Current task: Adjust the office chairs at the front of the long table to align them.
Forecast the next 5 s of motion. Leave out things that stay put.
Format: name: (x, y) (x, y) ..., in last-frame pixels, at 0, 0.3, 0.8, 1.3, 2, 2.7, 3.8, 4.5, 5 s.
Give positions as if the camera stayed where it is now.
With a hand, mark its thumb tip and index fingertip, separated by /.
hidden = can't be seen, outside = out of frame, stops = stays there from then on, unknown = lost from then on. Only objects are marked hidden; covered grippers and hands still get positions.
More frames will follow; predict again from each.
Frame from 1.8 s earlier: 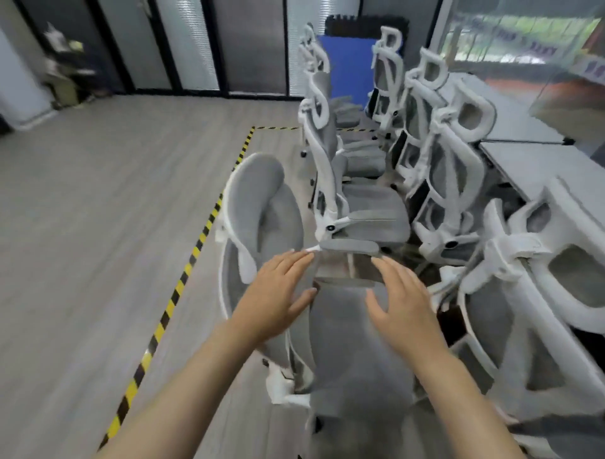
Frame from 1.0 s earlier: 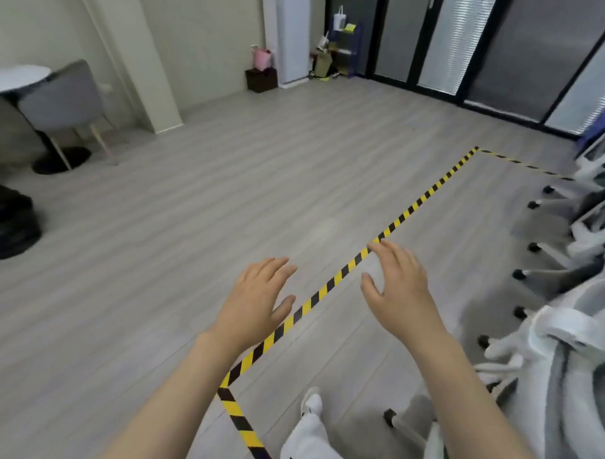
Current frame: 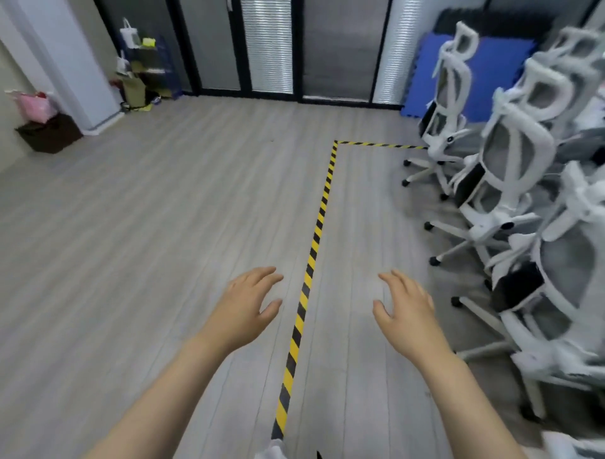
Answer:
left hand: (279, 298)/(280, 275) (376, 243)/(382, 228) (577, 217)/(590, 204) outside outside outside outside outside outside
right hand: (378, 302)/(382, 277) (466, 281)/(478, 261) outside outside outside outside outside outside outside

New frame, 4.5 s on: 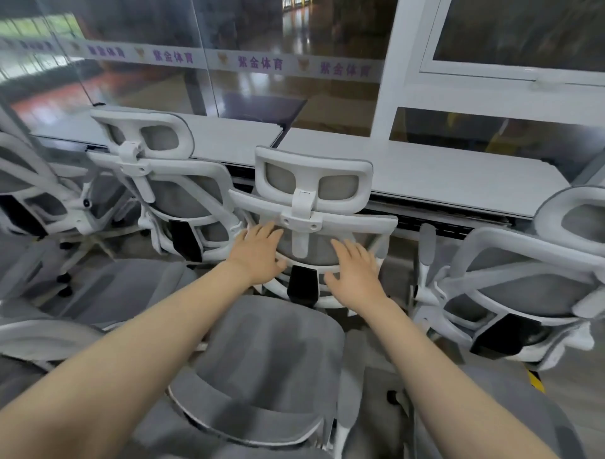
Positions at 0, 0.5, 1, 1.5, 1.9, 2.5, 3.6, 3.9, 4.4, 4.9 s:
white and grey mesh office chair: (260, 397) (260, 397) (224, 399) (228, 411) (230, 412) (238, 417) (330, 369) stops
left hand: (285, 257)/(281, 226) (260, 358)/(258, 306) outside outside outside outside outside outside outside outside
right hand: (328, 269)/(336, 239) (275, 445)/(286, 387) outside outside outside outside outside outside outside outside

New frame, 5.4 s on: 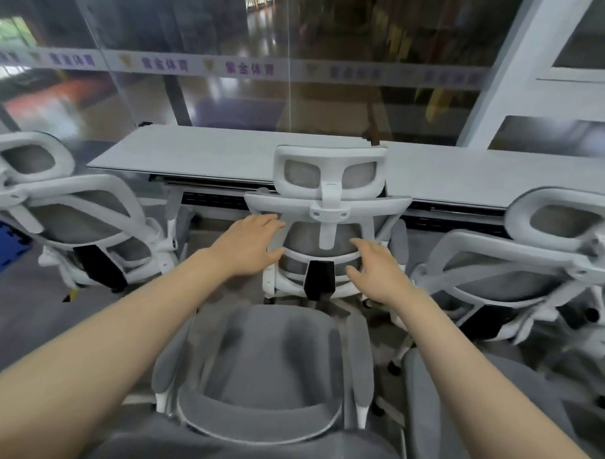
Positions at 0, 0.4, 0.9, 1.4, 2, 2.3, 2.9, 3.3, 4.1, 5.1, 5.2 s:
white and grey mesh office chair: (324, 232) (325, 228) (323, 234) (311, 242) (283, 251) (279, 253) (284, 256) stops
white and grey mesh office chair: (260, 397) (260, 397) (260, 397) (260, 397) (260, 397) (260, 397) (260, 397) (260, 397) outside outside outside
left hand: (284, 247)/(283, 218) (309, 224)/(300, 194) (312, 218)/(295, 201) (297, 233)/(281, 215) (263, 241)/(248, 222) (256, 244)/(244, 222) (251, 256)/(247, 224) (223, 307)/(234, 272) outside outside outside
right hand: (349, 265)/(352, 237) (359, 218)/(364, 197) (342, 218)/(361, 203) (329, 234)/(351, 219) (298, 240)/(323, 226) (293, 241)/(318, 229) (316, 261)/(326, 235) (297, 362)/(304, 324) outside outside outside

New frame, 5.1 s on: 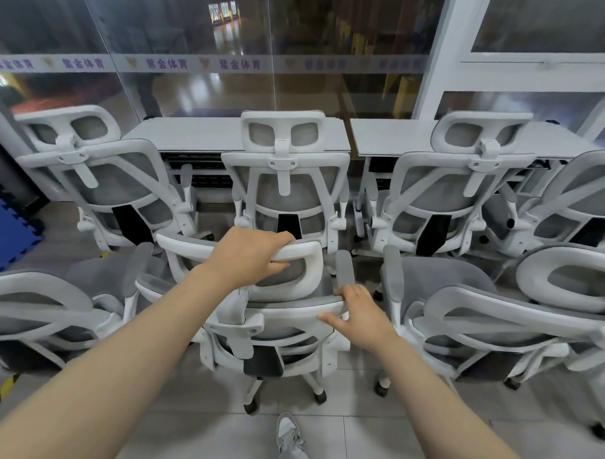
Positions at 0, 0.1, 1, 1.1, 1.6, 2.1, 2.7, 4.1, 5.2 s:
white and grey mesh office chair: (260, 317) (261, 316) (268, 313) (268, 313) (267, 307) stops
left hand: (287, 261)/(287, 243) (288, 257)/(285, 241) (299, 244)/(293, 231) (300, 244)/(294, 232) (293, 256)/(294, 230) (180, 338)/(184, 297) outside outside outside/(12, 150)
right hand: (320, 313)/(336, 300) (321, 311)/(337, 297) (327, 298)/(342, 281) (328, 301)/(344, 283) (328, 300)/(340, 280) (260, 356)/(258, 322) outside outside (4, 156)/(21, 151)

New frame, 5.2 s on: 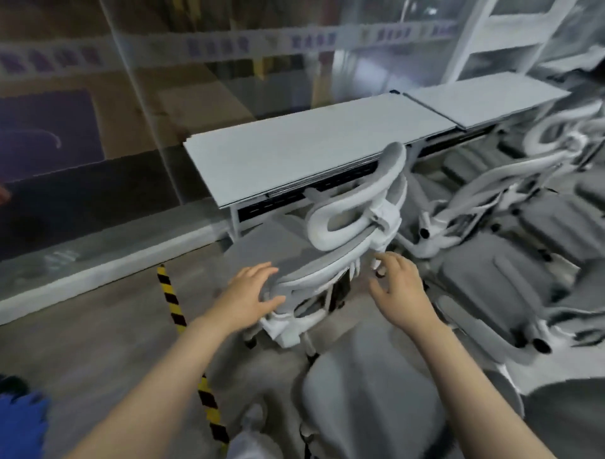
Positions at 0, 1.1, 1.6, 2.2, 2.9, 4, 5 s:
white and grey mesh office chair: (321, 260) (342, 257) (356, 251) (369, 242) (360, 253) stops
white and grey mesh office chair: (425, 407) (425, 407) (425, 407) (425, 407) (425, 407) outside (562, 451)
left hand: (284, 295)/(277, 267) (314, 306)/(331, 270) (330, 284)/(347, 255) (347, 272)/(360, 246) (351, 275)/(366, 245) outside outside
right hand: (371, 282)/(377, 260) (389, 233)/(405, 230) (405, 222)/(423, 223) (417, 212)/(429, 212) (418, 294)/(449, 278) outside outside

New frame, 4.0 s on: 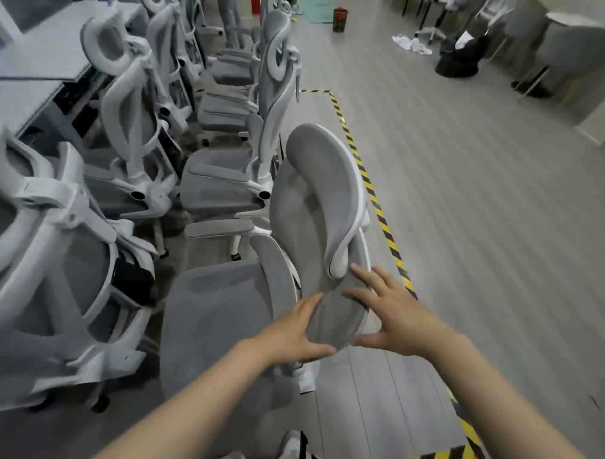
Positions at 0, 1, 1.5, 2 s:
white and grey mesh office chair: (298, 260) (280, 239) (283, 231) (283, 232)
left hand: (335, 348)/(322, 291) (315, 319)/(309, 262) (307, 298)/(305, 253) (306, 294)/(304, 256)
right hand: (350, 341)/(344, 290) (316, 301)/(322, 268) (317, 280)/(319, 251) (317, 278)/(320, 249)

